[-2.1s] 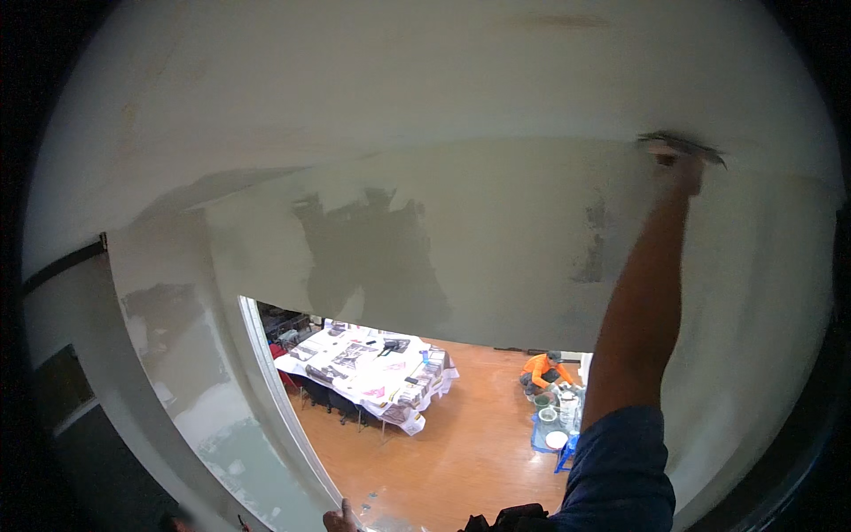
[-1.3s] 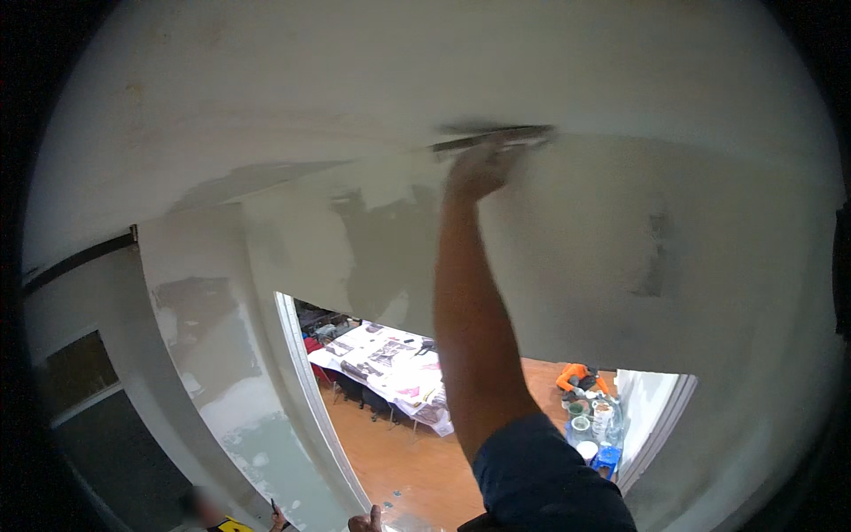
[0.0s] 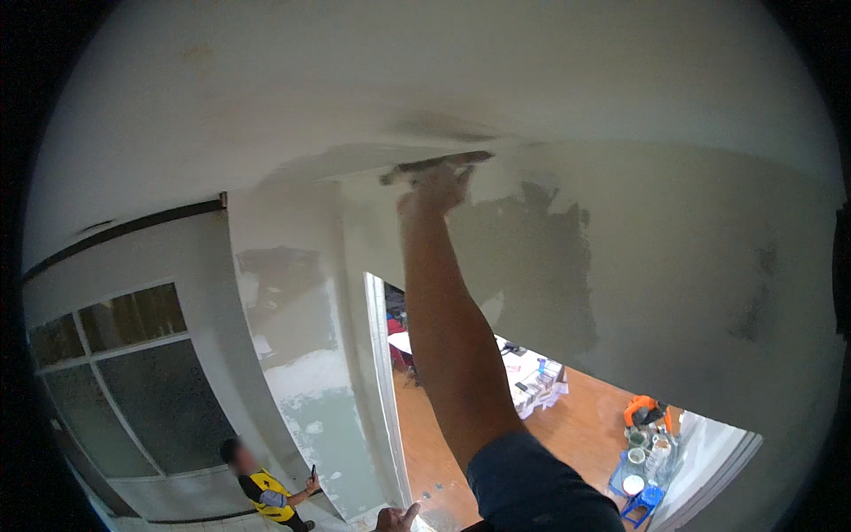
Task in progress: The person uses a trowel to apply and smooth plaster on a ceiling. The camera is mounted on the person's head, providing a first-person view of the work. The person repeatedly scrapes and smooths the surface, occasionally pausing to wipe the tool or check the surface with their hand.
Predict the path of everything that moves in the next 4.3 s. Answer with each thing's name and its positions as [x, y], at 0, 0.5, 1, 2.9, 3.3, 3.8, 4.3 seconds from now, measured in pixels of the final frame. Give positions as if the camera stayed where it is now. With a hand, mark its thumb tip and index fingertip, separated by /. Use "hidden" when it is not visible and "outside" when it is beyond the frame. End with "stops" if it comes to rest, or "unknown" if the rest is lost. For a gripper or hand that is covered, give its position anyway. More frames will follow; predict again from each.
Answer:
rectangular sanding trowel: [436, 166] [505, 136] [510, 127] [664, 134] [629, 129] [578, 137] [637, 124]
left hand: [425, 525]/[407, 511] [420, 506]/[407, 519] [415, 507]/[397, 512] [414, 512]/[405, 506] [412, 510]/[403, 516] [409, 507]/[404, 517] [405, 504]/[401, 514]
right hand: [486, 147]/[493, 153] [529, 130]/[546, 139] [551, 122]/[568, 132] [660, 129]/[676, 143] [634, 124]/[661, 140] [599, 131]/[632, 142] [627, 125]/[658, 139]

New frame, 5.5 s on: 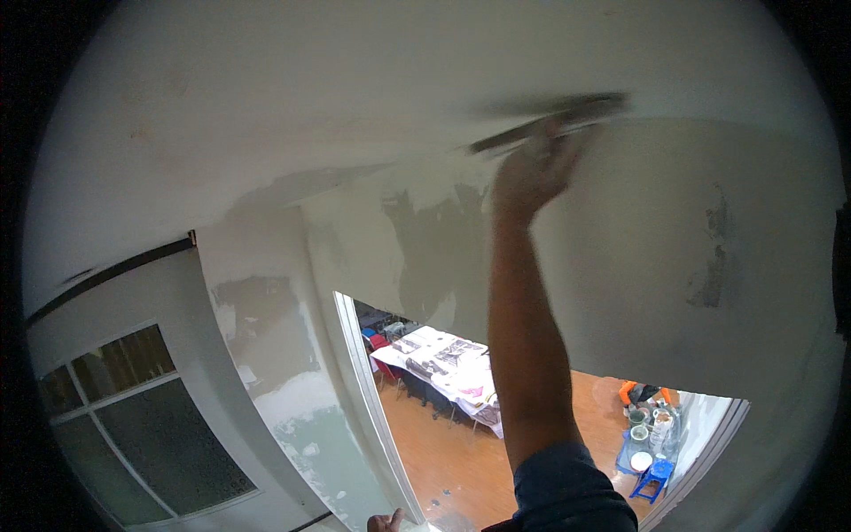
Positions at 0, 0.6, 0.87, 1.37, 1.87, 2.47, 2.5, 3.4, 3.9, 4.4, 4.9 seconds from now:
rectangular sanding trowel: [549, 124] [515, 139] [528, 141] [621, 111] [542, 129] [515, 136] [515, 130] [700, 104] [418, 192] [540, 528] outside
left hand: [398, 526]/[396, 506] [401, 519]/[401, 509] [405, 518]/[396, 504] [401, 512]/[391, 516] [400, 520]/[389, 512] [396, 518]/[395, 505] [393, 517]/[391, 506] [402, 514]/[396, 528] [414, 508]/[412, 519] [393, 513]/[397, 524] [393, 520]/[393, 508]
right hand: [557, 120]/[599, 123] [542, 127]/[579, 129] [552, 123]/[594, 127] [591, 114]/[611, 117] [561, 120]/[592, 117] [533, 123]/[577, 124] [535, 120]/[580, 121] [686, 107]/[708, 117] [426, 182]/[445, 182] [541, 504]/[533, 513] [599, 531]/outside

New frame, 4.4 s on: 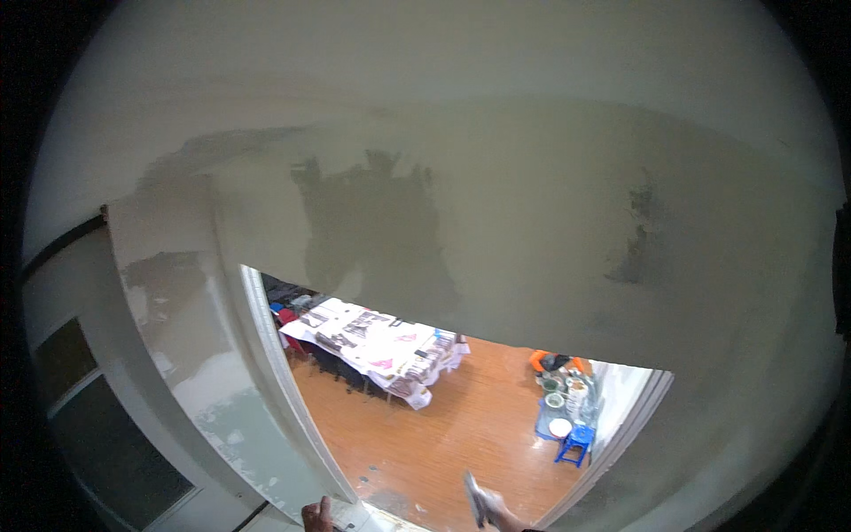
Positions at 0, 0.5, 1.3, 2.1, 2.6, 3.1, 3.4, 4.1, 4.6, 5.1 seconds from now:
rectangular sanding trowel: [475, 499] [499, 514] [533, 531] [614, 479] [736, 357] [756, 266] [757, 264] [798, 194] [772, 147] [781, 157]
left hand: [327, 498]/[334, 510] [328, 505]/[326, 493] [319, 493]/[324, 501] [320, 485]/[325, 498] [326, 501]/[327, 486] [323, 495]/[322, 480] [320, 491]/[316, 476] [314, 473]/[321, 490] [314, 481]/[319, 491] [322, 483]/[318, 484]
right hand: [470, 476]/[464, 485] [535, 498]/[520, 505] [549, 521]/[532, 519] [636, 478]/[619, 465] [741, 353]/[756, 339] [735, 271]/[759, 263] [735, 274]/[760, 260] [820, 200]/[806, 193] [805, 160]/[796, 158] [805, 163]/[798, 163]

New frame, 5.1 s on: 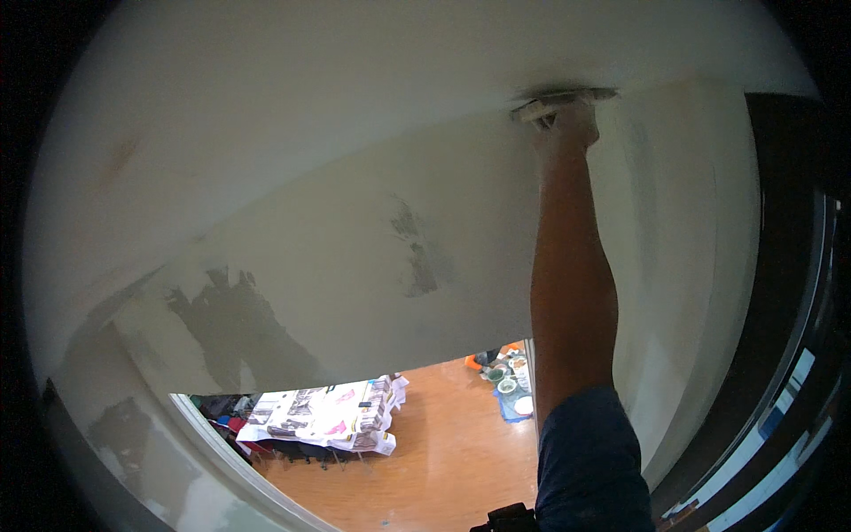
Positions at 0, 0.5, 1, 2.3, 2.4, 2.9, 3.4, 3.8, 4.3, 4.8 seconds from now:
rectangular sanding trowel: [562, 104] [599, 103] [596, 95] [603, 95] [609, 93] [599, 101] [587, 105] [586, 117] [580, 111] [547, 110]
right hand: [591, 94]/[590, 96] [608, 99]/[608, 100] [604, 94]/[605, 94] [627, 91]/[627, 96] [633, 92]/[634, 96] [607, 88]/[619, 91] [592, 93]/[598, 97] [578, 96]/[594, 107] [595, 106]/[591, 115] [558, 112]/[549, 110]

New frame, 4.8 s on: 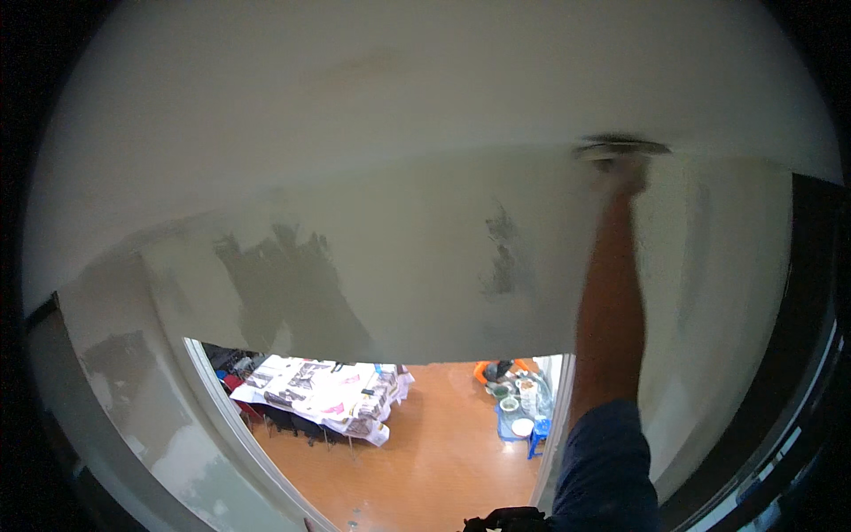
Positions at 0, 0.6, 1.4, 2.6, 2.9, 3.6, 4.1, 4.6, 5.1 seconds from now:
rectangular sanding trowel: [621, 149] [641, 175] [458, 167] [487, 176] [342, 175] [344, 172] [501, 277] [668, 210] [660, 177]
left hand: outside/[296, 516] outside/[290, 520] outside/[298, 521] outside [320, 526]/[308, 521] [314, 518]/[317, 528] outside/[294, 522] [299, 525]/outside outside/[290, 529]
right hand: [632, 153]/[622, 149] [652, 164]/[647, 162] [498, 161]/[495, 157] [477, 159]/[479, 154] [341, 173]/[348, 177] [324, 177]/[350, 171] [497, 300]/[514, 275] [651, 222]/[667, 208] [645, 187]/[661, 174]

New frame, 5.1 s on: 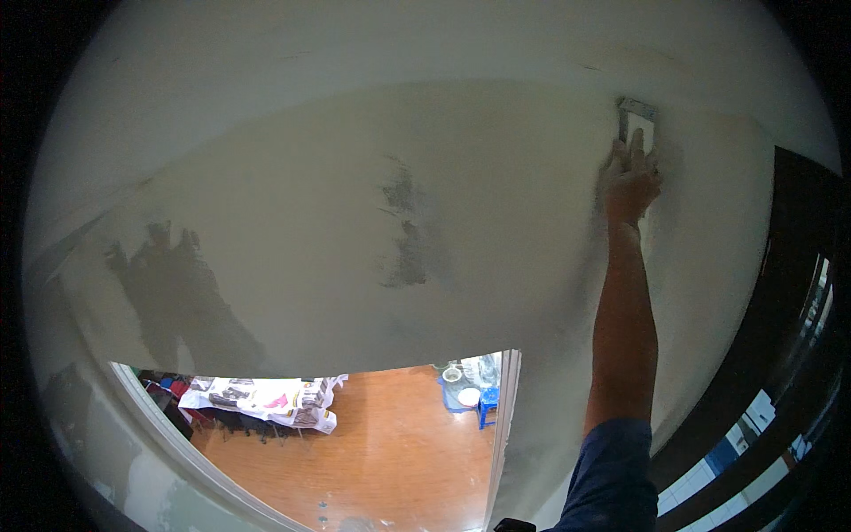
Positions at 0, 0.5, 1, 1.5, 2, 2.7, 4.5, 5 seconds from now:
rectangular sanding trowel: [637, 137] [655, 134] [640, 131] [643, 128] [631, 126] [640, 132] [639, 171] [645, 132]
right hand: [618, 148]/[637, 133] [631, 141]/[653, 130] [621, 132]/[638, 117] [616, 132]/[637, 122] [611, 127]/[632, 116] [628, 150]/[648, 136] [624, 169]/[643, 150] [629, 150]/[646, 134]

